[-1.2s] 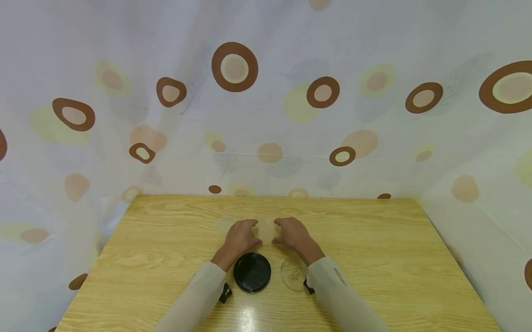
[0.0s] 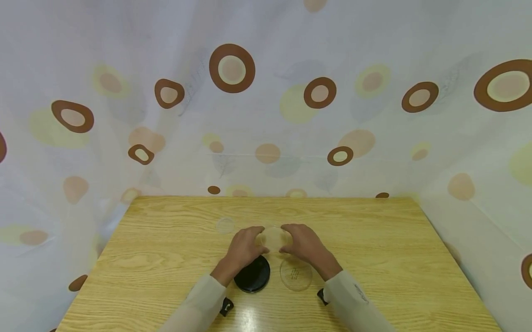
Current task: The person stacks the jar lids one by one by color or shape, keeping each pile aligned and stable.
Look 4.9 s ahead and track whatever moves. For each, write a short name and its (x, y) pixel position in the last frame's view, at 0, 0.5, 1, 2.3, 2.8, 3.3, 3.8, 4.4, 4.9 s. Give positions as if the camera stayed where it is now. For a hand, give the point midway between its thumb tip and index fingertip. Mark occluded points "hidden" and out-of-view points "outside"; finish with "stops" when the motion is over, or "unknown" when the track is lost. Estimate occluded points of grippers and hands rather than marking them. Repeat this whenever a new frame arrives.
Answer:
medium clear plastic lid: (274, 240) (280, 245) (284, 252) (295, 268) (295, 271) stops
left hand: (273, 236) (279, 242) (283, 248) (292, 261) (294, 267) (294, 268) (292, 267) (288, 260) (277, 250)
right hand: (286, 237) (292, 242) (296, 248) (306, 263) (307, 268) (307, 270) (308, 267) (298, 259) (287, 249)

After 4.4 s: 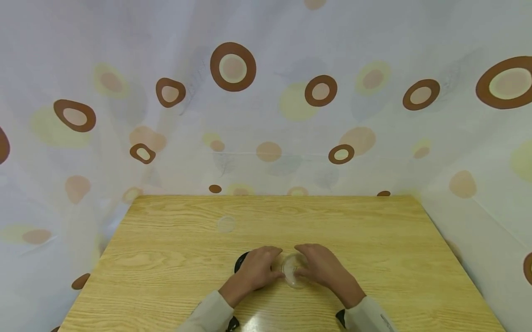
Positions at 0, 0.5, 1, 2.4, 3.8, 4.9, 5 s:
left hand: (289, 258) (278, 249) (269, 242) (241, 227) (230, 222) stops
right hand: (299, 257) (288, 247) (278, 240) (251, 223) (241, 222) stops

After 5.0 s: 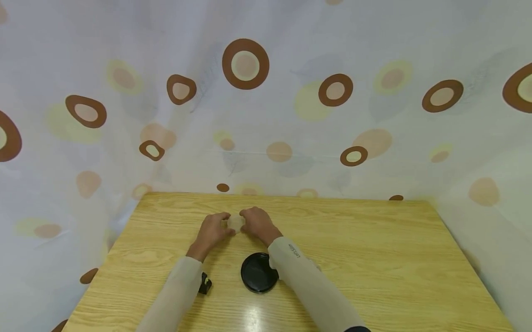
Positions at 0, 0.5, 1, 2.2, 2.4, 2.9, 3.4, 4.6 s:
small clear plastic lid: (235, 223) (241, 222) (251, 224) (275, 236) (278, 239) (287, 246) (294, 253) (304, 271)
left hand: (241, 220) (247, 220) (254, 223) (276, 234) (278, 236) (287, 243) (294, 248) (304, 264)
right hand: (248, 221) (253, 221) (261, 222) (285, 234) (288, 236) (297, 242) (304, 249) (314, 264)

